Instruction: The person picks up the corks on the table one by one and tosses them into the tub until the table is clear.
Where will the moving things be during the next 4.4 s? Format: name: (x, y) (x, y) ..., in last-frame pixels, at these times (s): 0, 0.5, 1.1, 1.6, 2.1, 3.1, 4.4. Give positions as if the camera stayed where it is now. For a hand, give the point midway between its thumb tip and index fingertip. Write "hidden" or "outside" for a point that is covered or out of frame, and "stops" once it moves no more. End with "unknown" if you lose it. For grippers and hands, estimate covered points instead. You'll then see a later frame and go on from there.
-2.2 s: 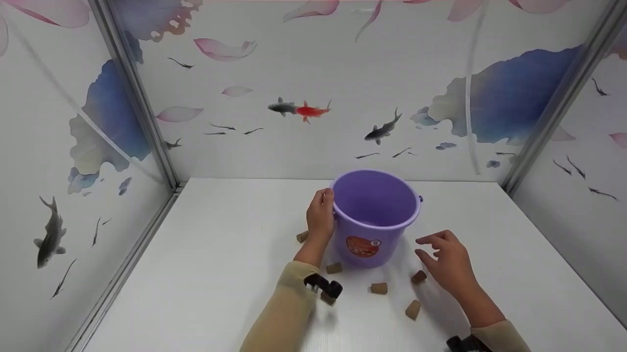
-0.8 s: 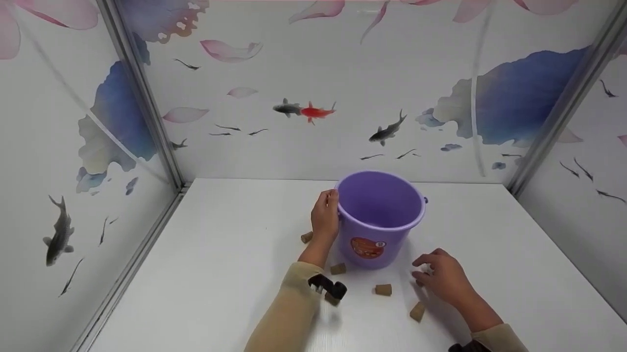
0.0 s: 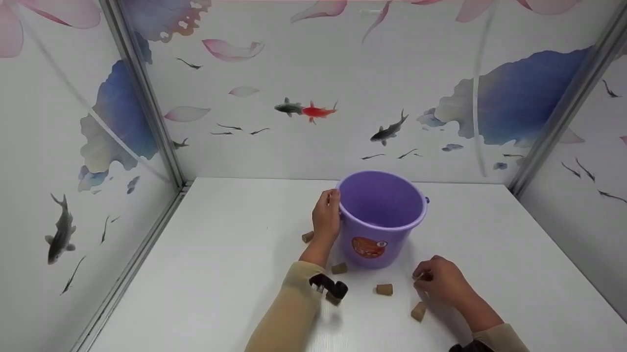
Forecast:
brown cork: (424, 279) (425, 279) (426, 278) (427, 272) (431, 261) (434, 244) (435, 230)
right hand: (419, 282) (421, 284) (422, 282) (423, 276) (425, 263) (426, 247) (425, 233)

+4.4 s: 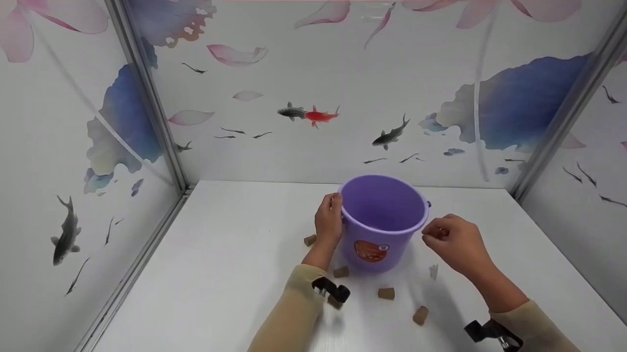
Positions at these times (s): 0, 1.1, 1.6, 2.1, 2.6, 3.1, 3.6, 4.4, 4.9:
brown cork: (437, 234) (418, 206) (401, 190) (395, 185) (396, 185) (397, 186) hidden hidden hidden
right hand: (427, 237) (409, 210) (393, 194) (388, 187) (387, 188) (389, 189) (392, 190) (403, 201) (410, 211)

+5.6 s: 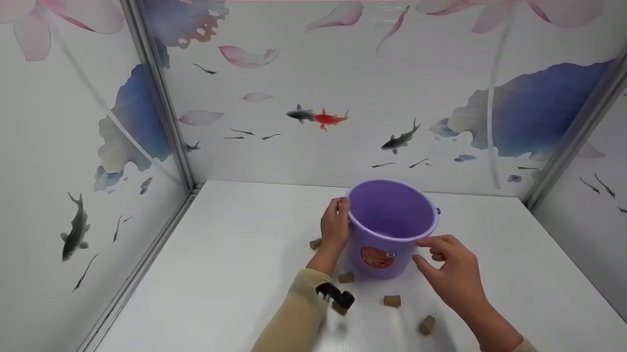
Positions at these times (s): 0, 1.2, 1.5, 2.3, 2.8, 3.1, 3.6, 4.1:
right hand: (417, 250) (421, 282) (421, 288) (419, 304) (419, 316) (420, 324) (423, 330) (424, 330)

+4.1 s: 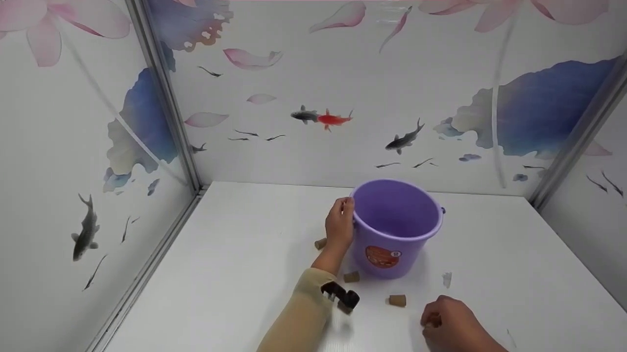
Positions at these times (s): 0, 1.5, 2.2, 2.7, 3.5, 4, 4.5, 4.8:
brown cork: (434, 321) (436, 298) (434, 285) (430, 265) (425, 238) (424, 224) (420, 210) (420, 200)
right hand: (430, 330) (430, 304) (427, 288) (424, 268) (418, 241) (419, 226) (417, 213) (415, 203)

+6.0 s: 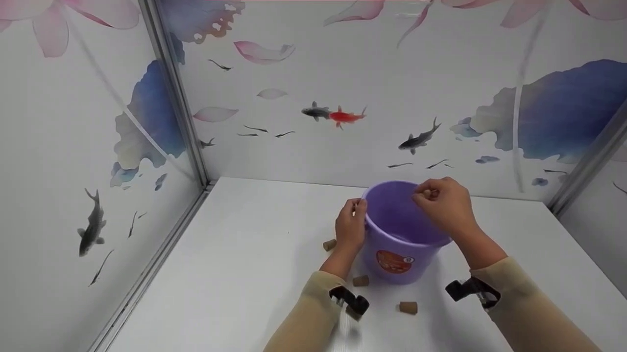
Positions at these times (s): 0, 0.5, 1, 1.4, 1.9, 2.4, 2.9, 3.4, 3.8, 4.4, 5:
right hand: (418, 196) (424, 203) (426, 210) (424, 220) (416, 243) (404, 264) (395, 281) (395, 289) (397, 295) (401, 297) (402, 303)

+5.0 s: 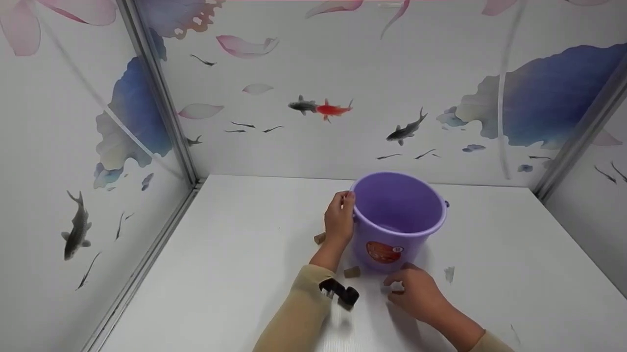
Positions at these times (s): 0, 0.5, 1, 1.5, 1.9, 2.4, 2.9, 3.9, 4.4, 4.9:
brown cork: (398, 291) (399, 287) (400, 287) (401, 286) (401, 286) (402, 288) (401, 291) (408, 263) (418, 246) (416, 238)
right hand: (393, 292) (396, 289) (397, 290) (398, 290) (399, 291) (398, 292) (394, 292) (403, 262) (412, 244) (411, 234)

